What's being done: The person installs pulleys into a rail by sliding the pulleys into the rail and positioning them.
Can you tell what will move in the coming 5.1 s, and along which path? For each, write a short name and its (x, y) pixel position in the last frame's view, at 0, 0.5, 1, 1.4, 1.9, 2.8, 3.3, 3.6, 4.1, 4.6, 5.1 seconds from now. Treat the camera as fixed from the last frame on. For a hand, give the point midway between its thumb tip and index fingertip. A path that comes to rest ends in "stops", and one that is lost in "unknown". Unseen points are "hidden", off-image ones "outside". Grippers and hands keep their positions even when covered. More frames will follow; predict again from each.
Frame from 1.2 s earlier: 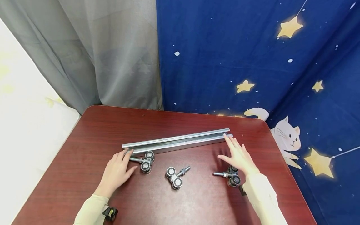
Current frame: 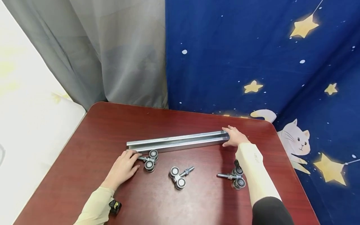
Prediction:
four-wheel metal pulley with bolt: (149, 160) (149, 159) (149, 159) (149, 159) (150, 159) (159, 160) (161, 161) (161, 161) (162, 162) (159, 163) (156, 163)
left hand: (136, 160) (138, 159) (138, 158) (136, 158) (136, 159) (150, 157) (159, 155) (159, 156) (158, 156) (155, 160) (152, 161)

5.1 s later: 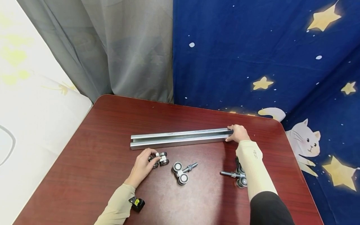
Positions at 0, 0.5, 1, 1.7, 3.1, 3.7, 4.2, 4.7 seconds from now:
four-wheel metal pulley with bolt: (159, 159) (159, 159) (159, 159) (138, 161) (117, 143) (122, 141) (123, 141) (130, 139)
left hand: (155, 157) (156, 157) (155, 157) (133, 158) (109, 139) (115, 137) (117, 137) (125, 136)

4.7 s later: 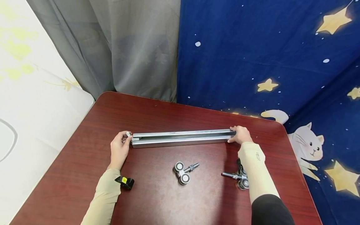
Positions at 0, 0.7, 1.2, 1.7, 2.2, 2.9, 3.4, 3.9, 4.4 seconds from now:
four-wheel metal pulley with bolt: (132, 137) (137, 136) (143, 136) stops
left hand: (127, 135) (132, 133) (138, 134) (137, 135) (137, 140) stops
right hand: (226, 134) (226, 134) (227, 134) (227, 134) (227, 134) (226, 135) (205, 129) (170, 127) (147, 132)

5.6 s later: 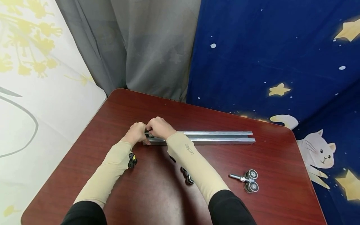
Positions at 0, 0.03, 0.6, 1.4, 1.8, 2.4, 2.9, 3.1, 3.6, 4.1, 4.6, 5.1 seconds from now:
four-wheel metal pulley with bolt: (151, 134) (151, 134) (156, 135) (163, 134) (168, 134) (174, 134) (180, 134) (183, 134) (187, 135) (193, 134) (197, 135) (197, 135)
right hand: (146, 133) (147, 133) (152, 132) (159, 133) (164, 132) (171, 133) (177, 133) (180, 132) (185, 132) (191, 132) (196, 132) (197, 132)

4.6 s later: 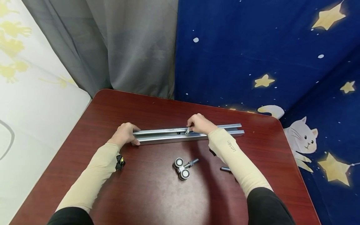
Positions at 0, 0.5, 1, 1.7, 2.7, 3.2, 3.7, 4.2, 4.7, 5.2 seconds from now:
four-wheel metal pulley with bolt: (187, 131) (187, 131) (188, 131) (199, 131) (215, 129) (223, 129) (230, 129) (233, 128) (236, 128) (238, 127)
right hand: (185, 129) (186, 129) (187, 129) (199, 128) (218, 126) (225, 125) (231, 125) (235, 125) (239, 124) (240, 125)

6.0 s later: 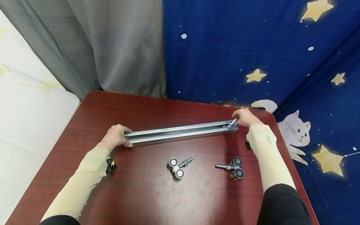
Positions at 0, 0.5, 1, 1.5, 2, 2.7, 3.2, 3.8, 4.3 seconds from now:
left hand: (128, 140) (128, 139) (128, 139) (129, 139) (155, 131) (187, 163) (183, 165) (183, 160) (183, 155)
right hand: (232, 121) (227, 115) (211, 128) stops

